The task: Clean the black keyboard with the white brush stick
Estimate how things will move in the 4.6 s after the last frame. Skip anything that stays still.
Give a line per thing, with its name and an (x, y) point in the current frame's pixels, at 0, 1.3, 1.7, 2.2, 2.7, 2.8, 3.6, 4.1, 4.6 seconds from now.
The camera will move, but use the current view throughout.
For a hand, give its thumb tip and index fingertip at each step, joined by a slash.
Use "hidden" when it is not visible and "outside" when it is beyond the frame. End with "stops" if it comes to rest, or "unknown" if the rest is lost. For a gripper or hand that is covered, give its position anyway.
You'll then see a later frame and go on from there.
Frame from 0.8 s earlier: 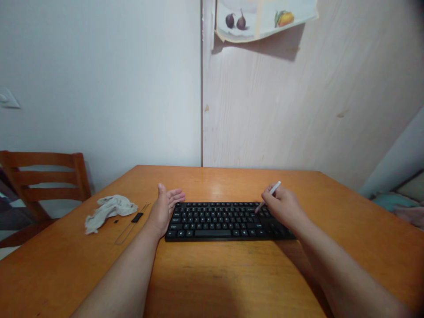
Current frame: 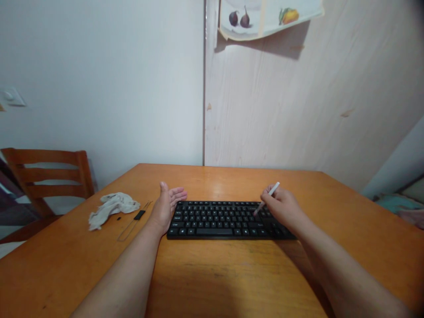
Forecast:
white brush stick: (267, 199) (192, 202) (193, 204) (214, 204) (232, 205) (235, 205) (259, 203) (267, 200) (264, 201)
right hand: (261, 195)/(264, 200) (186, 199)/(191, 204) (188, 203)/(192, 205) (209, 204)/(212, 206) (227, 203)/(230, 207) (230, 203)/(233, 207) (255, 200)/(258, 207) (264, 198)/(266, 203) (261, 197)/(263, 204)

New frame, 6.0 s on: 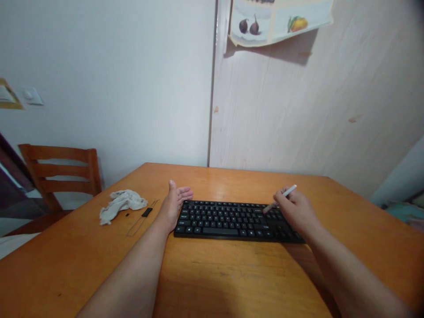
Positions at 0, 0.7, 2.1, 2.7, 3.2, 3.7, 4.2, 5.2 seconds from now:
white brush stick: (280, 199) (228, 201) (229, 206) (250, 207) (267, 206) (277, 207) (277, 208) (231, 207)
right hand: (276, 194)/(279, 202) (222, 197)/(226, 202) (225, 203)/(227, 208) (245, 204)/(248, 209) (262, 204)/(265, 209) (273, 204)/(276, 211) (272, 205)/(275, 211) (225, 203)/(229, 208)

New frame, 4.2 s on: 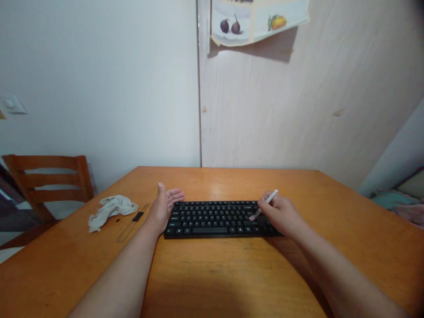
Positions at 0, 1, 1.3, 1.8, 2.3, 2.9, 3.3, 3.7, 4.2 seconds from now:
white brush stick: (264, 205) (217, 207) (186, 212) (198, 211) (225, 210) (245, 209) (254, 207) (260, 205) (258, 204)
right hand: (260, 202)/(263, 208) (210, 204)/(216, 208) (180, 210)/(186, 213) (193, 211)/(196, 213) (219, 208)/(223, 211) (240, 207)/(243, 211) (250, 206)/(252, 210) (257, 203)/(259, 209) (254, 201)/(257, 206)

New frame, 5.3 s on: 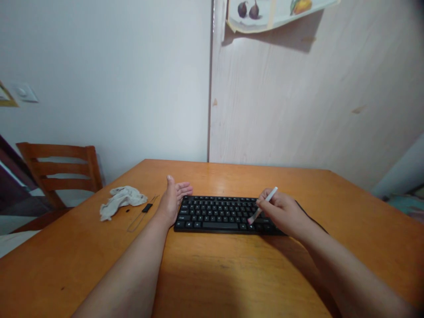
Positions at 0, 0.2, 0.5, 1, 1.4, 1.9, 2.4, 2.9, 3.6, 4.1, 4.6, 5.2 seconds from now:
white brush stick: (264, 205) (268, 200) (239, 205) (192, 210) (208, 211) (237, 211) (256, 211) (268, 211) (283, 208) (280, 193) (278, 198) (277, 198)
right hand: (259, 200)/(262, 206) (261, 196)/(264, 203) (232, 202)/(235, 208) (184, 210)/(190, 214) (203, 210)/(206, 215) (230, 210)/(234, 214) (251, 209)/(254, 213) (262, 208)/(265, 215) (279, 205)/(281, 211) (275, 191)/(273, 197) (273, 196)/(273, 204) (273, 197)/(273, 205)

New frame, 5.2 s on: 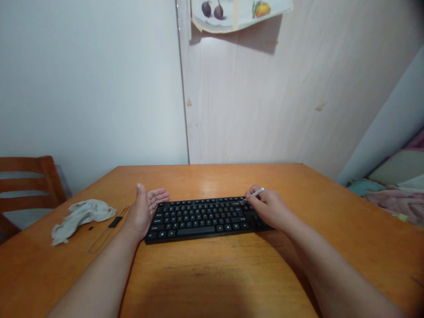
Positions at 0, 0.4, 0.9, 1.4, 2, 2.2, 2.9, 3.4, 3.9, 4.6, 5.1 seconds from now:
white brush stick: (252, 196) (254, 203) (256, 201) (255, 203) (242, 197) (244, 198) (251, 200) (251, 198) (245, 203) (251, 201) (252, 203)
right hand: (248, 196)/(249, 203) (251, 200)/(253, 208) (251, 198)/(253, 208) (250, 198)/(253, 208) (237, 198)/(235, 201) (239, 198)/(239, 208) (247, 196)/(248, 207) (246, 196)/(247, 207) (237, 206)/(240, 208) (246, 205)/(246, 207) (248, 205)/(249, 209)

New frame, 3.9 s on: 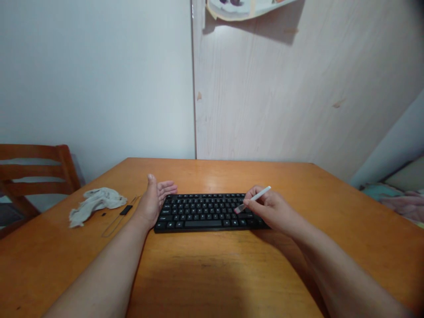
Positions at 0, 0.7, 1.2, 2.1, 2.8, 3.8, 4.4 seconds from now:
white brush stick: (253, 199) (260, 197) (260, 200) (242, 209) (261, 202) (249, 211) (265, 203)
right hand: (246, 201)/(248, 204) (254, 202)/(254, 204) (256, 201)/(257, 205) (237, 213)/(239, 215) (258, 203)/(260, 209) (246, 217)/(246, 220) (258, 206)/(260, 211)

